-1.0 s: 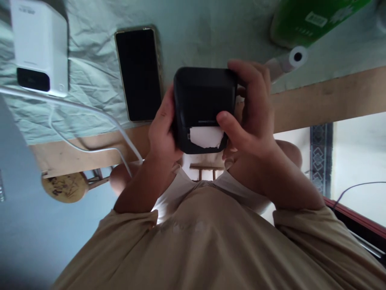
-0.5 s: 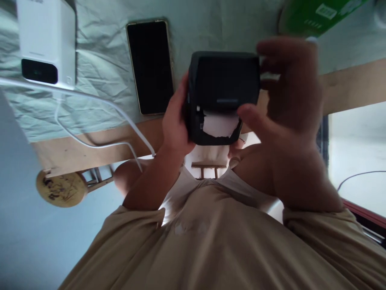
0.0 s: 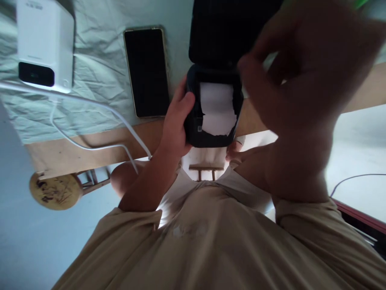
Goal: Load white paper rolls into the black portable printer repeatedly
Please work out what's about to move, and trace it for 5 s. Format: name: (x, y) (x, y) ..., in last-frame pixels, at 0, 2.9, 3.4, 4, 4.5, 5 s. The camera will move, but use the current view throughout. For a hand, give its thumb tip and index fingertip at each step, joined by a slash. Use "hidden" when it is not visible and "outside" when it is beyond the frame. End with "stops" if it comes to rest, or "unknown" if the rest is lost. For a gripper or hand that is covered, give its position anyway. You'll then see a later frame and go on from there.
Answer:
black portable printer: (214, 93) (212, 89) (215, 98) (214, 107) (215, 107) (220, 96)
white paper roll with narrow core: hidden (212, 103) (214, 119) (215, 136) (209, 133) (223, 111)
white paper roll with wide core: (217, 105) (244, 73) stops
left hand: (190, 87)/(200, 84) (194, 101)/(197, 80) unknown

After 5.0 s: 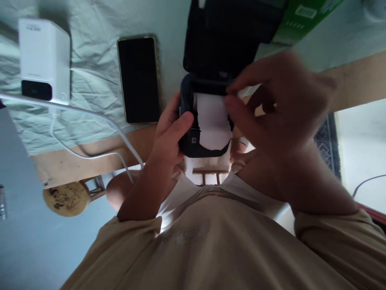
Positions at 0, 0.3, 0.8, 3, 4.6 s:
black portable printer: (209, 97) (208, 97) (198, 93) (203, 97) (206, 109)
white paper roll with narrow core: (212, 113) (210, 120) (330, 29) (273, 63) (273, 63)
white paper roll with wide core: (230, 70) (230, 70) (230, 70) (233, 90) hidden
left hand: (190, 106)/(197, 93) (198, 113)/(201, 93) (170, 101)/(181, 92) (189, 105)/(194, 90) unknown
right hand: (236, 92)/(229, 90) (217, 120)/(220, 111) (296, 51)/(289, 33) (230, 119)/(240, 76) (213, 121)/(212, 74)

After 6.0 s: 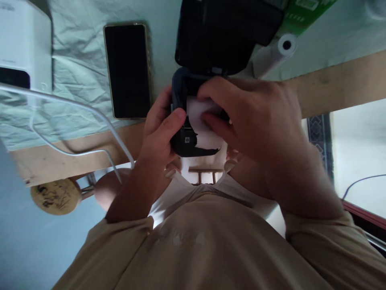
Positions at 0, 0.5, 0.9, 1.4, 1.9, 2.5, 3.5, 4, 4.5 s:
black portable printer: (199, 93) (196, 96) (199, 88) (200, 88) (199, 89) (197, 88) (202, 89) (202, 109) (216, 97)
white paper roll with narrow core: (276, 53) (276, 53) (276, 53) (264, 55) hidden (200, 99) (205, 115) (208, 140) (218, 126)
white paper roll with wide core: (203, 117) (313, 65) (321, 38) (317, 34) stops
left hand: (182, 105)/(190, 93) (177, 102)/(181, 87) (179, 100)/(185, 84) (180, 99)/(186, 87) (183, 99)/(186, 88) (181, 100)/(184, 94) (195, 129)/(176, 76) (195, 140)/(175, 76) (165, 101)/(128, 52)
right hand: (204, 117)/(201, 101) (315, 50)/(302, 38) (303, 57)/(330, 18) (258, 74)/(264, 31) unknown

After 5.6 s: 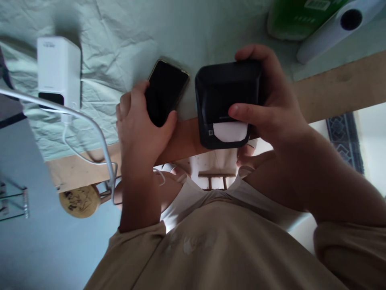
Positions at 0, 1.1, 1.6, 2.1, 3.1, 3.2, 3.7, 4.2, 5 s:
black portable printer: (227, 103) (227, 105) (227, 105) (227, 105) (222, 105) (215, 106) (209, 106) (219, 94) (223, 99)
white paper roll with narrow core: (230, 131) (231, 132) (231, 132) (230, 132) (222, 146) (214, 147) (209, 140) (217, 107) (253, 109)
black smartphone: (165, 90) (170, 93) (177, 93) (170, 98) (147, 71) stops
left hand: (168, 120)/(146, 84) (174, 125)/(156, 81) (184, 116)/(161, 80) (166, 129)/(142, 81) (173, 105)/(194, 85) (164, 98)/(183, 91) (170, 92)/(190, 90) (190, 105)/(202, 90) (198, 111)/(206, 93)
right hand: (228, 112)/(236, 60) (226, 115)/(234, 64) (227, 115)/(233, 64) (227, 114)/(233, 64) (225, 130)/(238, 60) (215, 135)/(226, 69) (215, 138)/(218, 73) (318, 56)/(291, 52) (264, 134)/(272, 84)

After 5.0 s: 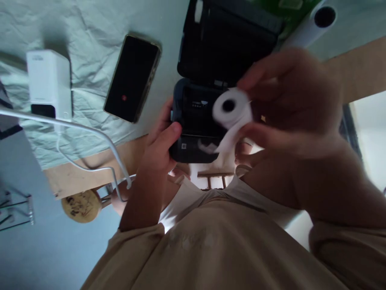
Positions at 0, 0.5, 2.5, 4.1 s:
black portable printer: (204, 103) (195, 100) (194, 100) (186, 116)
white paper roll with narrow core: (233, 111) (252, 79) (245, 79) (245, 79)
white paper roll with wide core: (312, 27) (312, 27) hidden (193, 144)
left hand: (178, 117)/(188, 98) (159, 112)/(170, 104) (168, 111)/(177, 96) (188, 130)/(172, 103)
right hand: (239, 137)/(239, 90) (235, 97)/(236, 74) unknown

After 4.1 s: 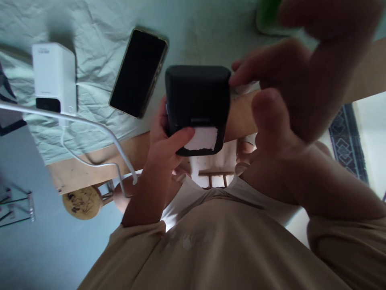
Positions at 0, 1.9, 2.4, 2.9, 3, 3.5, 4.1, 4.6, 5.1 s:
black portable printer: (197, 109) (211, 101) (205, 98) (201, 99) (200, 98) (201, 98) (202, 105) (201, 94) (204, 102)
white paper roll with narrow core: (246, 87) (246, 87) (246, 87) (246, 87) (246, 87) (255, 67) (235, 94) (204, 116) (208, 118)
white paper roll with wide core: (200, 139) (212, 124) (266, 81) (319, 38) (312, 45) (312, 45) (312, 45) (312, 45) hidden
left hand: (196, 124)/(181, 97) (193, 125)/(194, 92) (189, 120)/(192, 93) (177, 112)/(180, 90) (175, 111)/(179, 90) (175, 112)/(179, 93) (186, 116)/(186, 91) (187, 119)/(185, 94) (200, 134)/(182, 95)
right hand: (249, 98)/(262, 21) (221, 117)/(217, 107) unknown

